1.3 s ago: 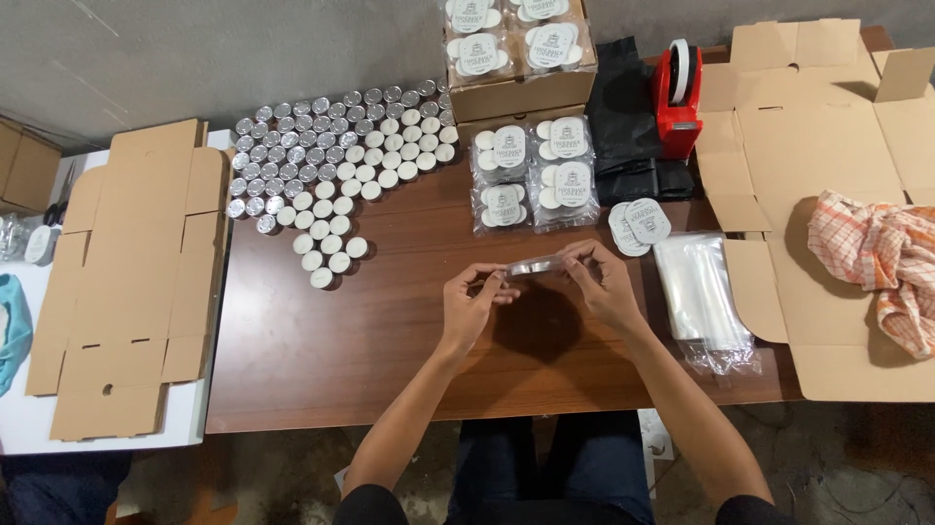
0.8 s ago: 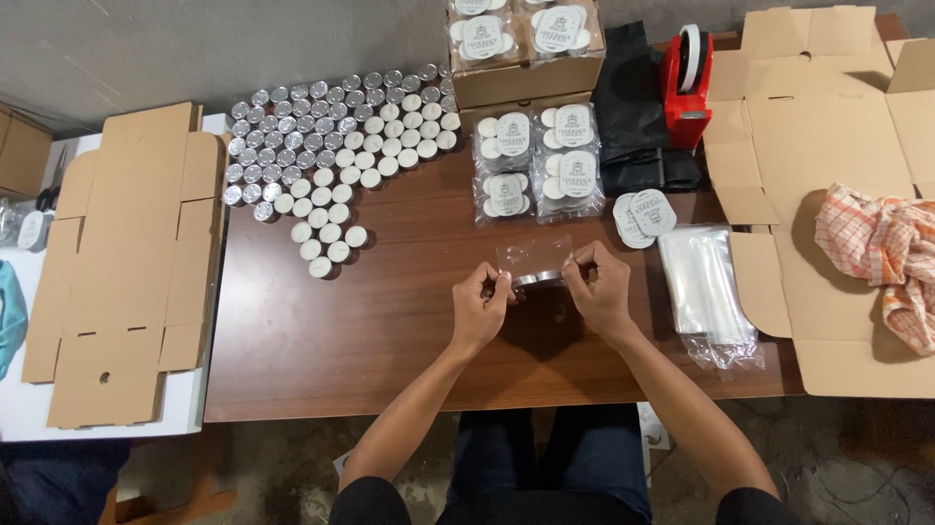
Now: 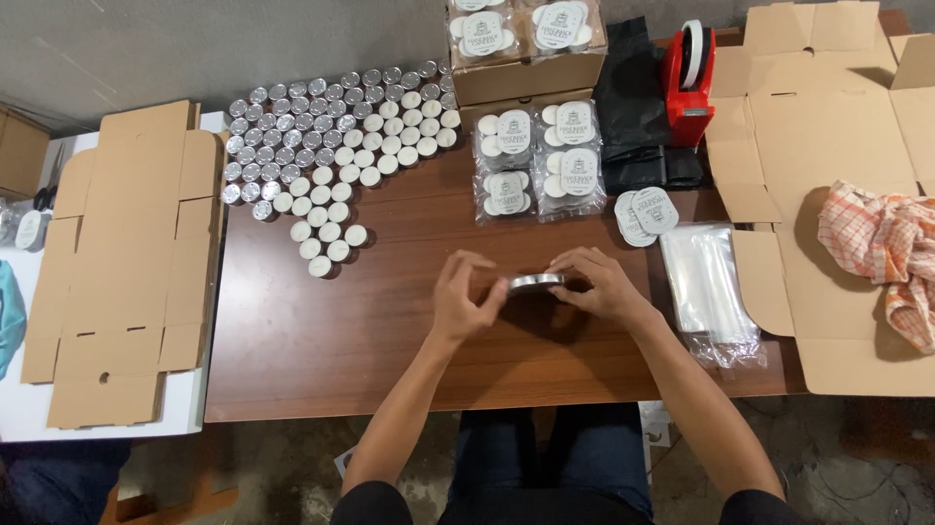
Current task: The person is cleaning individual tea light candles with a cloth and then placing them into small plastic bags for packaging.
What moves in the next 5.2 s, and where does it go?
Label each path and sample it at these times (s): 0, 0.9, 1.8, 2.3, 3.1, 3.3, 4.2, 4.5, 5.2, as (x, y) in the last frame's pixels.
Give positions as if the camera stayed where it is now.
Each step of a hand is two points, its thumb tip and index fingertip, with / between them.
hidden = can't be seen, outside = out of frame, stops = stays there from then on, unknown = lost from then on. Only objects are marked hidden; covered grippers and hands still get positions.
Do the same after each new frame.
clear bag of tea lights with label: (535, 281) (542, 269) (527, 257) (524, 256) (525, 256) (525, 256) (533, 262) (550, 286) (552, 302)
left hand: (508, 282)/(494, 270) (540, 276)/(526, 256) (523, 262)/(514, 254) (522, 260)/(514, 250) (523, 260)/(515, 251) (523, 260)/(515, 250) (526, 276)/(522, 261) (530, 294)/(538, 286) (539, 304)/(554, 304)
right hand: (548, 288)/(550, 274) (555, 264)/(556, 258) (701, 101)/(699, 99) (703, 93)/(705, 106) (694, 121)/(698, 122) (688, 120)/(693, 123) (680, 144)/(667, 154) (607, 238)/(594, 256) (554, 294)/(550, 290)

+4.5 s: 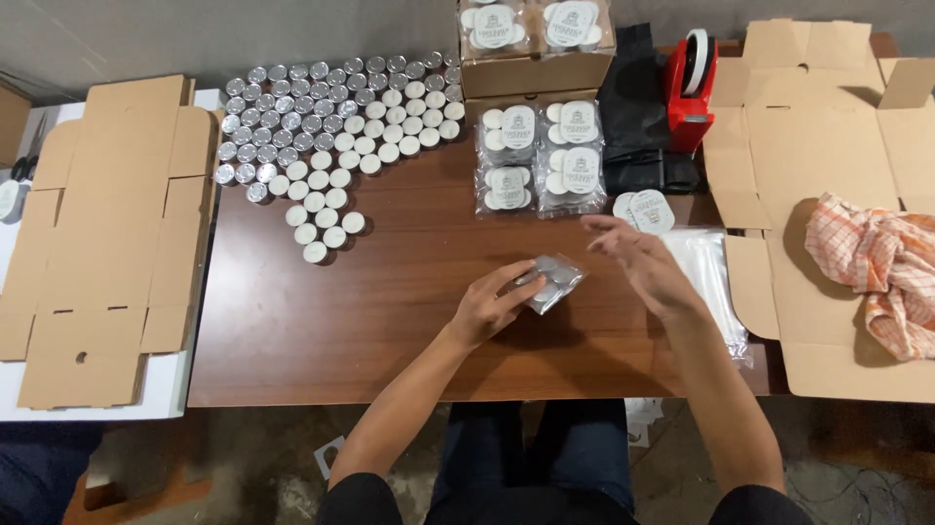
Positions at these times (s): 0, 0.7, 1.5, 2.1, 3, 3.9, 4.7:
clear bag of tea lights with label: (551, 283) (553, 297) (553, 279) (540, 268) (512, 187) stops
left hand: (530, 290)/(539, 282) (541, 300)/(556, 300) (537, 292)/(537, 272) (534, 272)/(526, 258) (502, 186)/(486, 187) (514, 208)/(512, 177) (511, 209)/(524, 186)
right hand: (609, 237)/(596, 254) (555, 290)/(551, 286) (558, 301)/(550, 270) (550, 274)/(559, 254) (564, 279)/(567, 256) (555, 284)/(559, 264) (553, 283)/(558, 267)

